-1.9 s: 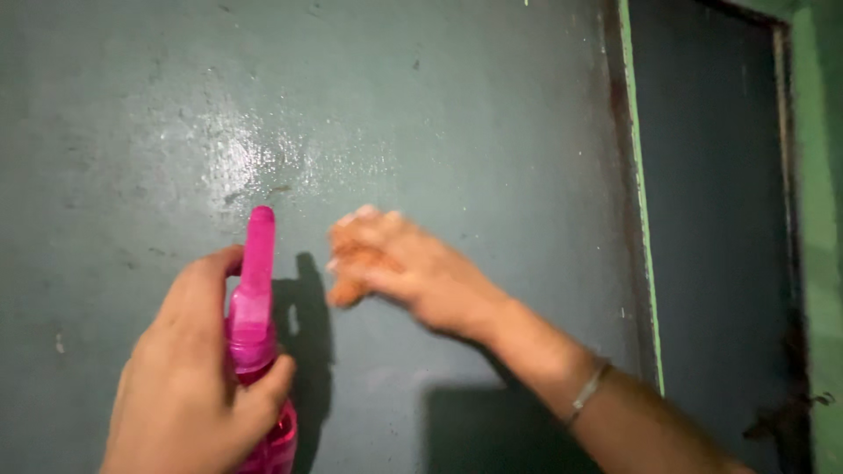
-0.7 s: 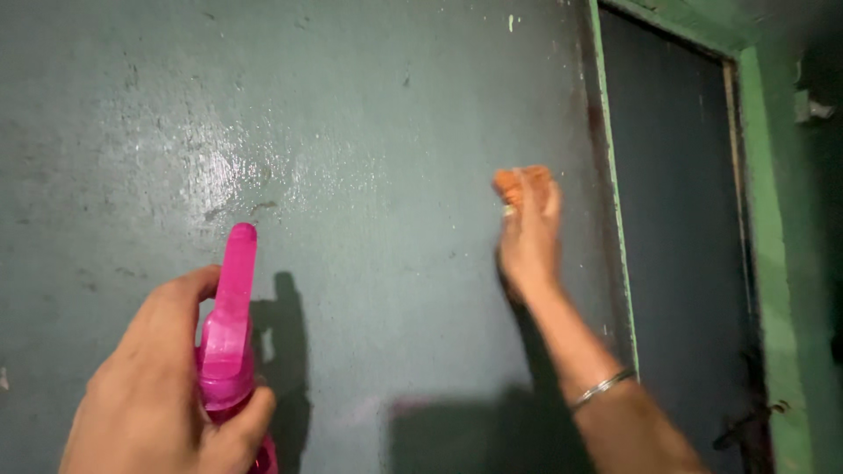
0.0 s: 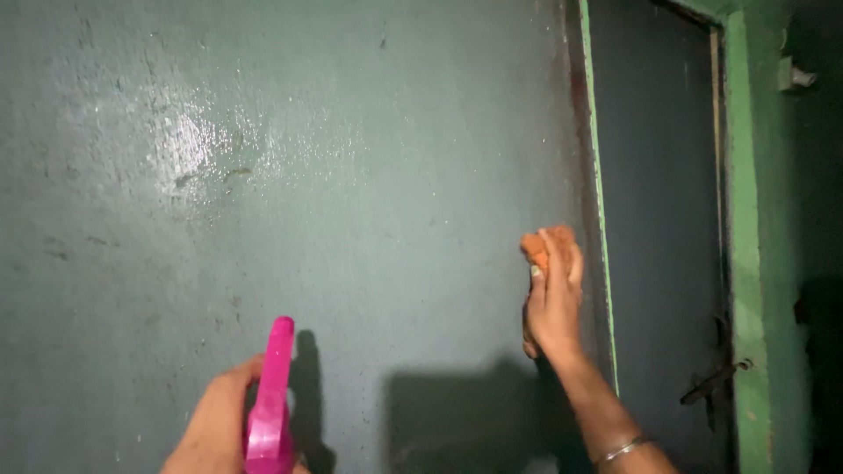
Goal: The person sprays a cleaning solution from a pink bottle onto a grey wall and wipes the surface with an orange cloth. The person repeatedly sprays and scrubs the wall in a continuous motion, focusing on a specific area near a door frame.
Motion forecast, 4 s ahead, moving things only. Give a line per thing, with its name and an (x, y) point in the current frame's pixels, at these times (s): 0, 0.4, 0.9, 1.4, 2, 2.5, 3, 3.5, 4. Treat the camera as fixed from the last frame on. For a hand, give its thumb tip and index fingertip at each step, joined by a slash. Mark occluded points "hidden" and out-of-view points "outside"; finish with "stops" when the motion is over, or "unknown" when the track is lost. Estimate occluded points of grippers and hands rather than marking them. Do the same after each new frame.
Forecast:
pink spray bottle: (269, 441) (308, 455) (341, 450) (308, 455) outside (250, 434) (261, 399) (263, 394) (274, 389)
orange cloth: (544, 248) (376, 399) (433, 372) (403, 271) (395, 421) (395, 288) (492, 276) (351, 393) (506, 217)
left hand: (279, 428)/(268, 366) (320, 436)/(321, 408) (348, 432)/(348, 427) (313, 440)/(303, 421) (297, 455)/(278, 415) (295, 441)/(248, 351) (286, 384)/(231, 293) (292, 384)/(241, 284) (300, 380)/(257, 285)
right hand: (534, 271)/(531, 232) (399, 423)/(374, 395) (427, 360)/(418, 330) (412, 290)/(390, 261) (416, 438)/(394, 422) (406, 317)/(384, 285) (492, 297)/(476, 270) (377, 415)/(329, 397) (495, 243)/(501, 203)

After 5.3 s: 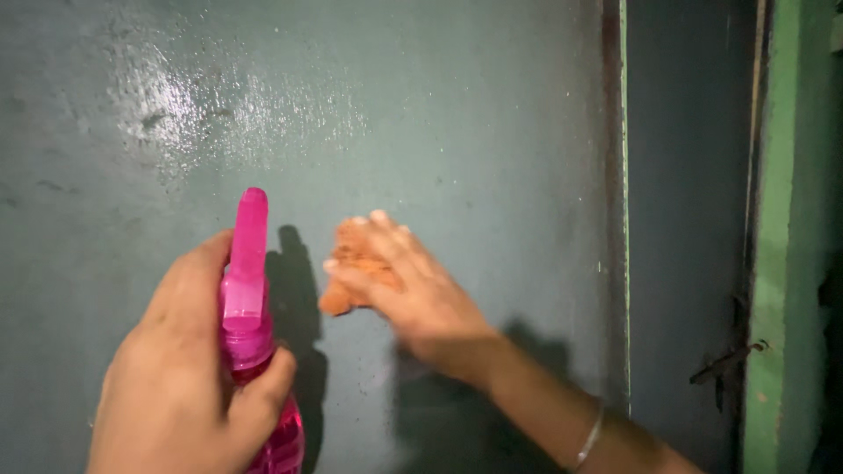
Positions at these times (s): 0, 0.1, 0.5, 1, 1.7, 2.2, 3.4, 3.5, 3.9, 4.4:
pink spray bottle: (250, 353) (249, 353) (258, 349) (245, 347) (226, 342) (207, 274) (227, 286) (226, 286) (225, 283) (226, 270)
orange cloth: (356, 267) (407, 227) (490, 96) (346, 225) (296, 227) (490, 113) (319, 154) (298, 218) (547, 102) (327, 6)
left hand: (281, 351)/(224, 236) (279, 351)/(224, 236) (282, 352)/(235, 233) (277, 346)/(220, 231) (258, 309)/(189, 191) (228, 210)/(161, 112) (253, 217)/(200, 109) (251, 218)/(199, 113) (253, 214)/(210, 109) (251, 212)/(214, 133)
right hand: (382, 293)/(340, 261) (419, 256)/(385, 224) (483, 133)/(486, 80) (366, 247)/(322, 223) (333, 264)/(275, 225) (486, 146)/(490, 91) (336, 196)/(306, 152) (323, 256)/(274, 219) (540, 129)/(544, 76) (344, 49)/outside

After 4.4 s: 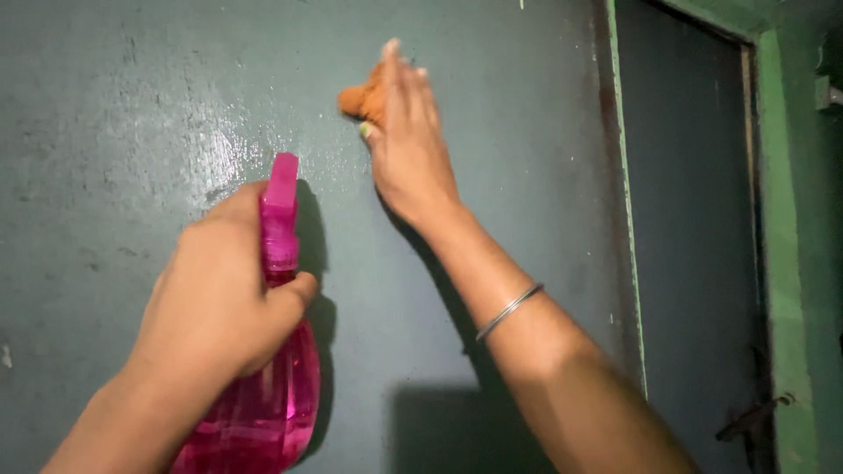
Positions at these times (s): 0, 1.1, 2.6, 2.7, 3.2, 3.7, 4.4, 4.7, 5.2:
pink spray bottle: (279, 329) (279, 325) (289, 367) (287, 369) (287, 405) (320, 445) outside outside (305, 460)
orange cloth: (367, 99) (337, 115) (494, 219) (423, 263) (563, 230) (380, 366) (478, 330) (434, 413) (466, 279)
left hand: (303, 277)/(276, 209) (303, 279)/(272, 227) (322, 313)/(299, 249) (323, 315)/(298, 257) (314, 351)/(301, 267) (339, 422)/(327, 323) outside/(330, 380) outside/(329, 385) (329, 429)/(309, 335)
right hand: (379, 131)/(401, 52) (325, 160)/(312, 119) (468, 256)/(479, 195) (420, 322)/(393, 260) (552, 259)/(553, 198) (417, 416)/(355, 369) (474, 365)/(463, 322) (429, 440)/(418, 444) (462, 323)/(443, 269)

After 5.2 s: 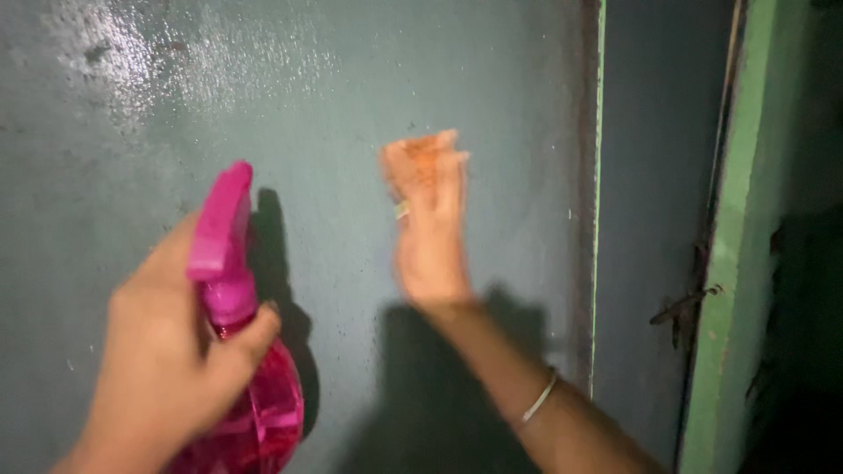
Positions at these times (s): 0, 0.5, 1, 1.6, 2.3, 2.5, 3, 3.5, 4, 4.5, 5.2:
pink spray bottle: (241, 336) (177, 247) (178, 246) (178, 247) (144, 196) (141, 194) (141, 197) (145, 197) (156, 240) (164, 250) (161, 260)
orange cloth: (419, 162) (455, 131) (251, 93) outside (513, 7) outside outside outside (458, 13) (267, 160) (309, 58)
left hand: (266, 308)/(232, 212) (208, 205)/(162, 139) (209, 191)/(167, 126) (204, 188)/(162, 101) (169, 120)/(111, 50) (167, 119)/(110, 48) (169, 120)/(109, 45) (174, 123)/(112, 40) (189, 168)/(129, 86) (191, 186)/(140, 99) (188, 196)/(146, 103)
right hand: (415, 210)/(393, 151) (455, 139)/(456, 109) (298, 153)/(219, 99) (436, 17)/outside (505, 42)/outside outside outside outside (439, 66)/outside (317, 222)/(234, 170) (285, 136)/(284, 47)

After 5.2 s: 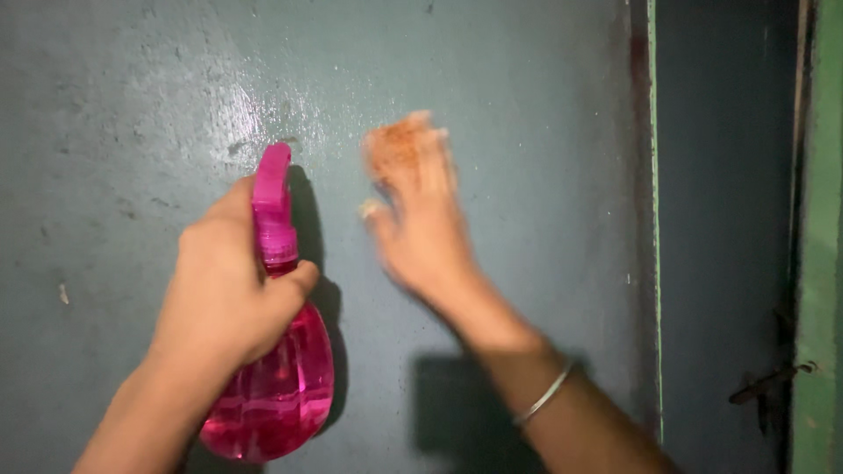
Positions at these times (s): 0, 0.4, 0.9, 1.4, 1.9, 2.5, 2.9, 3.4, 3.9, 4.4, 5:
pink spray bottle: (279, 316) (272, 321) (273, 317) (275, 319) (277, 320) (276, 320) (276, 318) (202, 320) (175, 316) (166, 317) (195, 313)
orange cloth: (398, 150) (398, 190) (363, 129) (453, 134) (344, 270) (459, 96) (359, 418) (360, 62) (281, 370) (216, 29) (309, 114)
left hand: (304, 264)/(283, 192) (296, 266)/(273, 202) (299, 268)/(275, 201) (295, 268)/(272, 206) (299, 271)/(276, 215) (298, 271)/(272, 211) (299, 270)/(272, 218) (228, 274)/(193, 228) (202, 274)/(151, 249) (196, 278)/(136, 262) (225, 281)/(185, 252)
right hand: (373, 210)/(380, 143) (424, 227)/(378, 190) (352, 195)/(345, 125) (481, 173)/(434, 129) (367, 307)/(322, 282) (455, 138)/(438, 85) (381, 429)/(334, 438) (374, 91)/(331, 37) (305, 409)/(259, 419) (245, 68)/(185, 27) (338, 456)/(303, 449)

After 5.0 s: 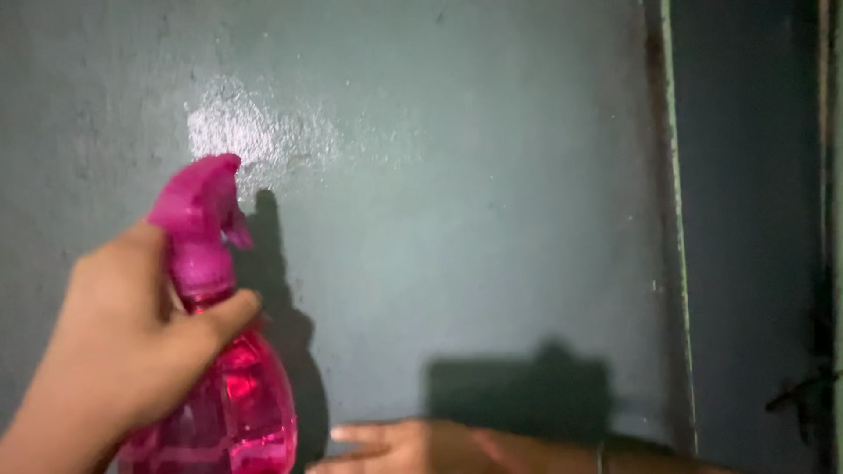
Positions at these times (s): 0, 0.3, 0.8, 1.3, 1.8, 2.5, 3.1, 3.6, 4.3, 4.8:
pink spray bottle: (213, 336) (263, 331) (291, 343) (288, 345) (286, 347) (283, 348) (285, 341) (286, 344) stops
orange cloth: (323, 131) (361, 164) (393, 325) (474, 98) (406, 308) (412, 219) (539, 160) (394, 240) (566, 173) (399, 278)
left hand: (242, 302)/(203, 274) (289, 297)/(260, 254) (317, 309)/(293, 258) (312, 310)/(287, 269) (312, 313)/(285, 280) (309, 317)/(283, 290) (310, 313)/(288, 281) (310, 314)/(285, 277) (311, 316)/(289, 281) (310, 316)/(283, 284)
right hand: outside/(324, 473) (393, 196)/(343, 177) (413, 342)/(361, 329) (475, 138)/(456, 92) (429, 333)/(388, 300) (411, 267)/(385, 217) (536, 185)/(528, 142) (398, 283)/(391, 231) (566, 187)/(560, 150) (406, 314)/(376, 280)

